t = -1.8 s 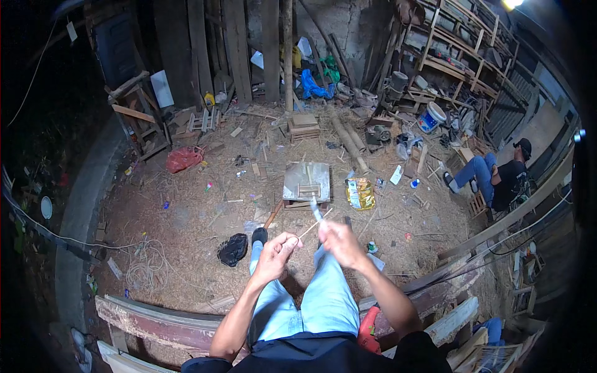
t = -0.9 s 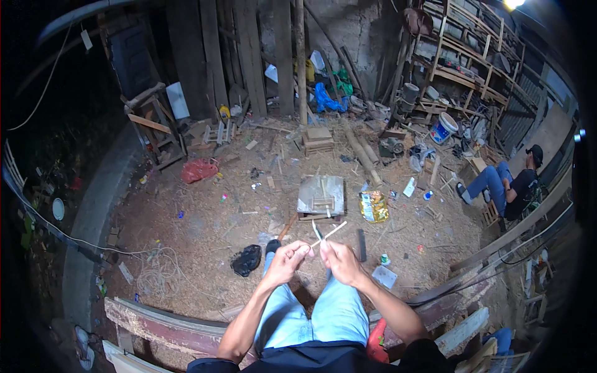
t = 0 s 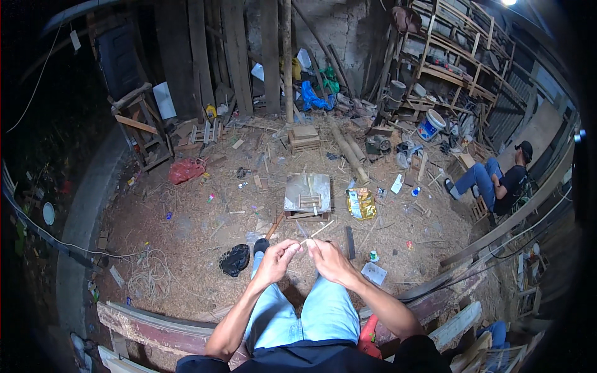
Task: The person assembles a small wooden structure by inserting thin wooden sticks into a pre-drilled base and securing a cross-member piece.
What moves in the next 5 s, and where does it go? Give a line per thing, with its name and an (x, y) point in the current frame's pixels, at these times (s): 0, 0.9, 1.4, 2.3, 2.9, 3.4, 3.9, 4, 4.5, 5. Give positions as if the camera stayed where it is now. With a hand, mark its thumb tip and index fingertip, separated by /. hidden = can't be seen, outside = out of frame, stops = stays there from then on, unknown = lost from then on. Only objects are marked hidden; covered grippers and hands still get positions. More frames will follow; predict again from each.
thin wooden stick: (317, 232) (318, 231) (317, 229) (319, 227) (329, 228) (313, 226) (309, 200) (310, 196) (316, 183) (325, 196)
metal carving knife: (327, 219) (339, 215) (333, 214) (314, 225) (311, 238) (348, 204) (351, 216) (351, 215) (332, 202) (310, 209)
left hand: (297, 245)/(300, 248) (299, 243)/(302, 251) (300, 241)/(303, 249) (298, 241)/(301, 245) (306, 241)/(308, 245) (295, 237)/(297, 241) (293, 217)/(293, 211) (316, 216)/(316, 210) (309, 207)/(312, 206) (310, 224)/(310, 222)
right hand: (316, 241)/(314, 249) (340, 222)/(334, 238) (335, 222)/(330, 238) (316, 234)/(316, 249) (313, 244)/(311, 256) (338, 210)/(338, 213) (334, 212)/(332, 217) (334, 212)/(331, 216) (339, 206)/(330, 201) (320, 215)/(315, 211)

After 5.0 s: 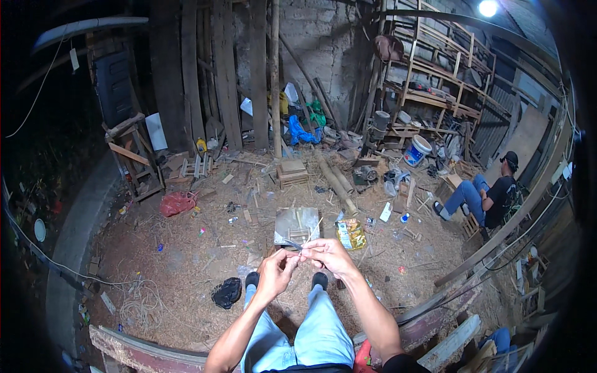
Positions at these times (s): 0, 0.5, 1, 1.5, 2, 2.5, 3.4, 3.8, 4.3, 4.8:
thin wooden stick: (311, 232) (313, 247) (304, 255) (303, 256) (298, 261) (284, 266) (294, 271) (301, 268) (294, 266) (301, 271)
metal carving knife: (297, 245) (306, 247) (298, 260) (310, 245) (310, 246) (310, 248) (288, 271) (298, 263) (294, 267) (305, 264)
left hand: (297, 259)/(297, 257) (304, 263)/(304, 267) (295, 263)/(298, 265) (295, 271)/(297, 275) (289, 276)/(291, 279) (272, 285)/(275, 289) (285, 286)/(289, 280) (291, 283)/(295, 279) (285, 280)/(290, 276) (290, 285)/(293, 280)
right hand: (306, 251)/(302, 247) (314, 249)/(312, 249) (303, 266)/(299, 260) (312, 251)/(309, 249) (303, 258)/(300, 258) (314, 252)/(309, 253) (297, 276)/(291, 276) (306, 266)/(303, 271) (302, 271)/(297, 265) (307, 265)/(304, 267)

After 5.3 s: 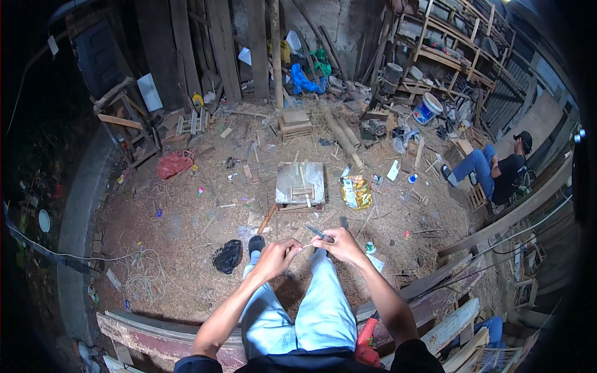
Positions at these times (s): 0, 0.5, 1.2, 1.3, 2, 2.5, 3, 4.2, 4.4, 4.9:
thin wooden stick: (312, 242) hidden hidden hidden hidden (280, 173) (298, 173) (314, 200) (307, 198) (300, 202)
metal carving knife: (320, 234) (332, 216) (321, 199) (322, 194) (313, 180) (305, 193) (310, 204) (299, 237) (301, 239) (300, 233)
small wooden frame of sticks and rails: (302, 192) (302, 192) (303, 196) (302, 192) (289, 193) (285, 217) (282, 241) (269, 242) (270, 241) (275, 244)
left hand: (301, 249)/(299, 246) (284, 203)/(282, 202) (295, 203)/(290, 201) (293, 201)/(289, 200) (293, 211)/(283, 210) (284, 226)/(261, 202) (284, 236)/(281, 228) (272, 245)/(265, 233) (275, 243)/(268, 231) (287, 245)/(280, 231)
right hand: (315, 243)/(315, 241) (328, 221)/(328, 222) (316, 200)/(317, 201) (315, 194)/(316, 195) (306, 178)/(308, 182) (295, 194)/(296, 199) (299, 209)/(302, 209) (287, 237)/(286, 229) (288, 236)/(290, 230) (289, 233)/(293, 228)

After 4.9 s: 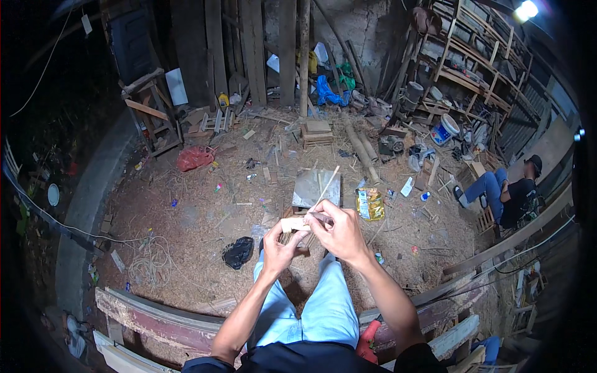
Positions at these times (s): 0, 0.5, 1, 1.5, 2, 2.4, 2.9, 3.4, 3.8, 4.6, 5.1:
thin wooden stick: (325, 190) (331, 189) (322, 174) (329, 183) (334, 200) (326, 212) (326, 208) (326, 203) (326, 198) (316, 235) (312, 260)
metal carving knife: (322, 218) (324, 212) (326, 197) (335, 198) (338, 215) (324, 226) (325, 208) (335, 202) (346, 192) (309, 246) (321, 245)
small wooden frame of sticks and rails: (296, 230) (296, 225) (299, 223) (303, 221) (299, 238) (309, 223) (311, 205) (312, 197) stops
left hand: (306, 232)/(301, 220) (305, 228)/(299, 216) (307, 218)/(305, 213) (313, 212)/(302, 214) (295, 217)/(292, 223) (308, 204)/(301, 213) (306, 206)/(304, 200) (317, 194)/(322, 189) (315, 202)/(314, 201) (304, 251)/(305, 249) (299, 272)/(297, 270)
right hand: (312, 217)/(315, 214) (314, 215)/(318, 211) (313, 205)/(315, 202) (318, 204)/(316, 202) (331, 220)/(331, 221) (319, 225)/(319, 227) (319, 209)/(320, 209) (326, 202)/(325, 205) (331, 197)/(331, 201) (313, 249)/(309, 245) (325, 247)/(322, 248)

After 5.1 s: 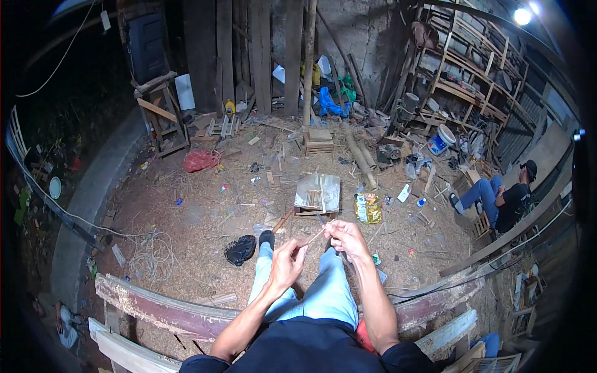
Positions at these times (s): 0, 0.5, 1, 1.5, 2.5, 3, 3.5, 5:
thin wooden stick: (315, 237) (315, 235) (308, 227) (314, 232) (319, 226) (318, 229) (313, 235) (320, 225)

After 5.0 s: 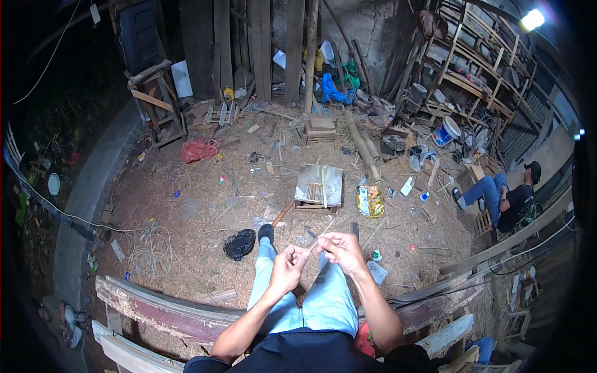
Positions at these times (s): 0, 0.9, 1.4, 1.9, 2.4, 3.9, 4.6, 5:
thin wooden stick: (323, 234) (316, 248) (312, 244) (316, 244) (321, 241) (319, 244) stops
metal carving knife: (315, 239) (320, 234) (315, 239) (310, 243) (307, 247) (309, 246) (330, 231) (345, 225)
left hand: (307, 254)/(307, 256) (302, 261)/(301, 264) (297, 260)/(298, 262) (301, 260)/(300, 262) (304, 257)/(303, 258) (304, 261)/(307, 264) (308, 260)/(313, 264) (302, 262)/(306, 266)
right hand: (322, 239)/(319, 239) (326, 238)/(323, 239) (348, 231)/(345, 227) (319, 246)/(315, 247) (318, 246)/(314, 245) (320, 248)/(315, 247) (331, 237)/(327, 238) (343, 227)/(338, 227)

